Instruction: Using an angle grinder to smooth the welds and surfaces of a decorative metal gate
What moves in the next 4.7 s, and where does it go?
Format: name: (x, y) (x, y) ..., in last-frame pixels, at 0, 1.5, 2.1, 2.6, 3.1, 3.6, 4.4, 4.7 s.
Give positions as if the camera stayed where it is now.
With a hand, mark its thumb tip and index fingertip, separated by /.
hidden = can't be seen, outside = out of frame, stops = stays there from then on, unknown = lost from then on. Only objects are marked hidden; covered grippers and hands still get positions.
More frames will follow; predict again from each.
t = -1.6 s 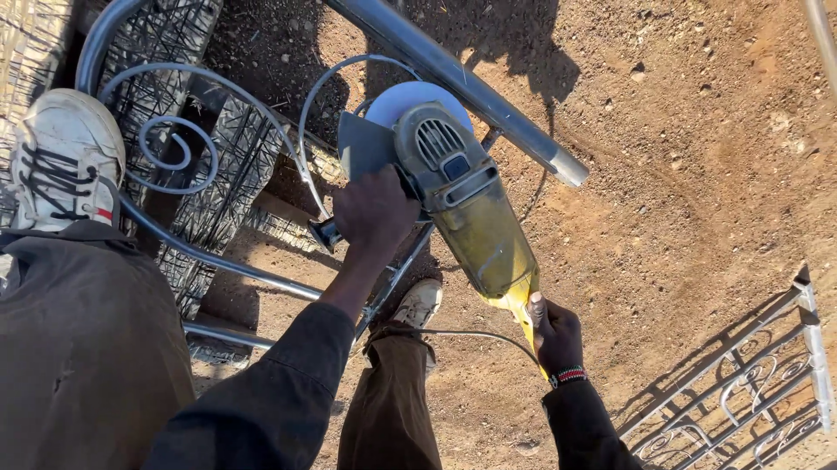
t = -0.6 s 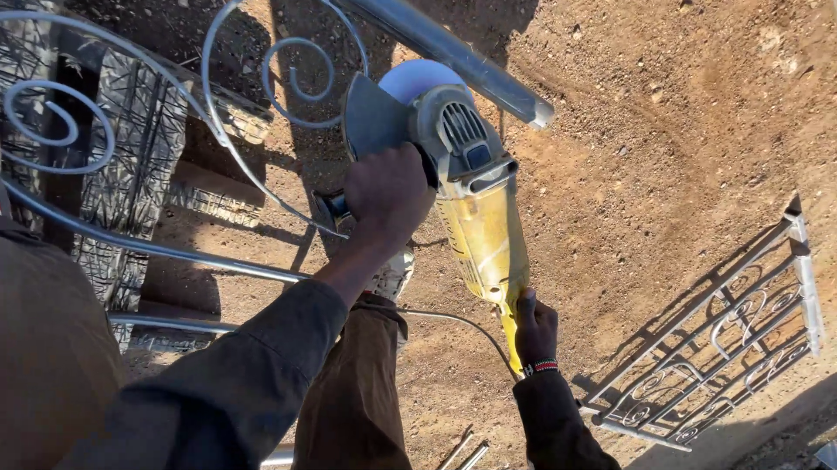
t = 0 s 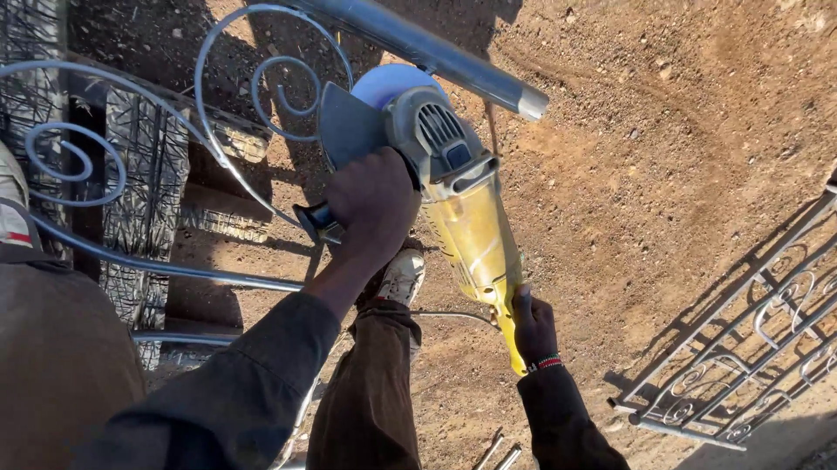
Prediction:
yellow angle grinder: (464, 211) (437, 214) (444, 216) (461, 219) (480, 194) (503, 160) (481, 190) (478, 161)
left hand: (397, 177)/(385, 177) (420, 165)/(418, 185) (424, 172)/(418, 193) (423, 183)/(415, 201) (399, 186)/(382, 186) (406, 181)/(392, 184) (404, 227)/(405, 220) (401, 202)/(398, 183)
right hand: (523, 283)/(511, 313) (444, 290)/(419, 314) (464, 288)/(442, 313) (481, 288)/(461, 312) (539, 258)/(525, 273) (614, 211)/(610, 246) (596, 226)/(615, 247) (585, 199)/(608, 221)

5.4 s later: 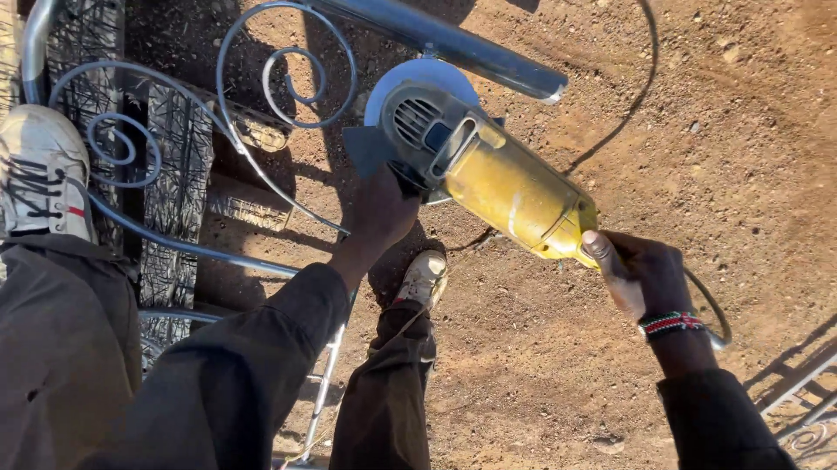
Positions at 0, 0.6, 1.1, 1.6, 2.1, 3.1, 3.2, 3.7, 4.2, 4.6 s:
yellow angle grinder: (487, 174) (337, 278) (163, 228) (47, 121) outside (90, 204) (92, 220) (105, 77) (131, 52) (143, 82)
left hand: (415, 191)/(403, 185) (265, 273)/(243, 281) (89, 262)/(95, 282) (88, 201)/(88, 212) (81, 215)/(101, 215) outside outside (8, 78)/outside outside/(3, 47) (27, 4)/(51, 23)
right hand: (589, 238)/(586, 239) (422, 322)/(420, 367) (254, 234)/(313, 262) (27, 59)/(165, 68) outside (198, 234)/(245, 274) (191, 246)/(244, 284) (207, 143)/(250, 193) (260, 131)/(280, 185) (224, 157)/(228, 205)

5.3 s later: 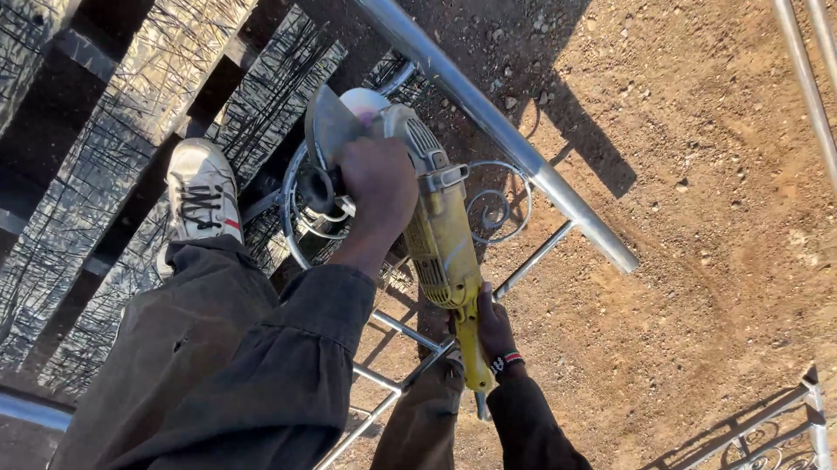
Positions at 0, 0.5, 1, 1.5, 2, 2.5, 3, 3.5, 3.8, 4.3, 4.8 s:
yellow angle grinder: (442, 219) (456, 199) (445, 166) (433, 131) (410, 178) (367, 293) (333, 280) (315, 296) (322, 284) (244, 313) (230, 312)
left hand: (391, 158)/(394, 173) (413, 140)/(407, 155) (386, 125)/(368, 99) (347, 122)/(344, 140) (330, 167)/(329, 184) (305, 302)/(296, 322) (266, 295)/(271, 305) (232, 267)/(237, 288) (244, 263)/(248, 282) (169, 264)/(174, 270) (170, 253)/(158, 254)
right hand: (482, 277)/(460, 313) (487, 264)/(457, 292) (499, 238)/(490, 275) (510, 190)/(518, 230) (483, 248)/(487, 273) (440, 327)/(450, 331) (412, 326)/(432, 340) (375, 356)/(385, 372) (378, 356)/(391, 377) (272, 398)/(270, 415) (232, 396)/(225, 392)

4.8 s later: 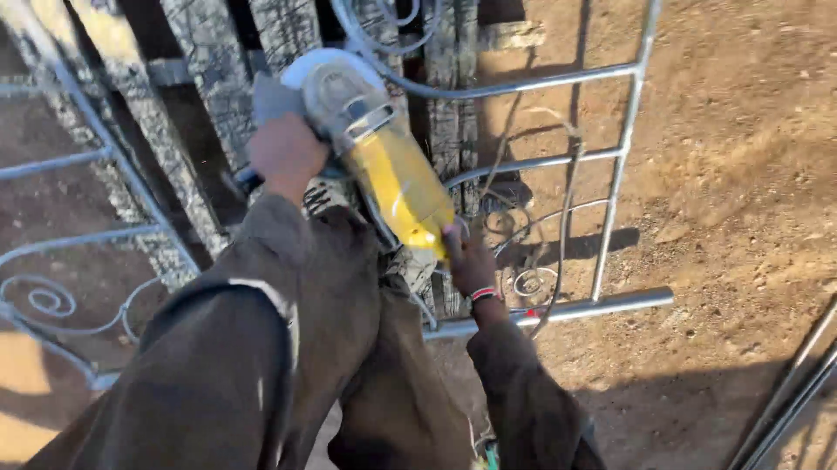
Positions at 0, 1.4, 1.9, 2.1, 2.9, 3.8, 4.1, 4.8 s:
yellow angle grinder: (390, 163) (357, 133) (340, 123) (347, 158) (374, 183) (380, 170) (394, 177) (377, 172)
left hand: (310, 145)/(306, 155) (283, 128)/(288, 140) (267, 110)/(266, 121) (272, 134)/(272, 145) (298, 143)/(302, 149) (307, 132)/(307, 145) (319, 155)/(319, 163) (306, 150)/(287, 155)
right hand: (444, 223)/(446, 238) (420, 178)/(435, 214) (408, 186)/(421, 236) (419, 219)/(420, 267) (420, 263)/(404, 282) (424, 245)/(416, 254) (447, 244)/(443, 257) (425, 231)/(421, 248)

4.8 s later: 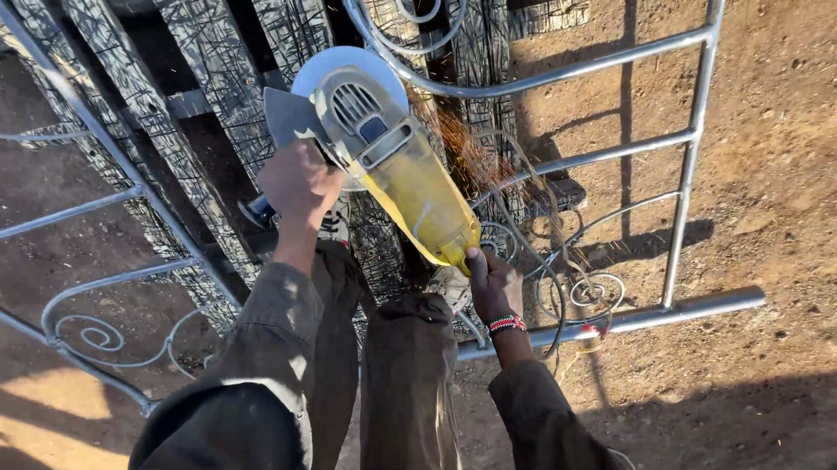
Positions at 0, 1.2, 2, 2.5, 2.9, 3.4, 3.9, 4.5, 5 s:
yellow angle grinder: (408, 183) (396, 184) (392, 182) (395, 170) (409, 167) (404, 140) (468, 185) (333, 155) (335, 213)
left hand: (329, 166)/(310, 174) (320, 157)/(318, 161) (309, 152)/(303, 157) (312, 153)/(303, 152) (320, 164)/(319, 170) (332, 162)/(329, 181) (382, 152)/(383, 175) (241, 127)/(239, 149) (261, 197)/(205, 188)
right hand: (468, 244)/(464, 262) (461, 257)/(449, 288) (457, 249)/(446, 284) (463, 240)/(451, 271) (480, 237)/(473, 268) (502, 185)/(509, 213) (525, 260)/(516, 282) (436, 208)/(444, 274) (435, 326)/(428, 425)

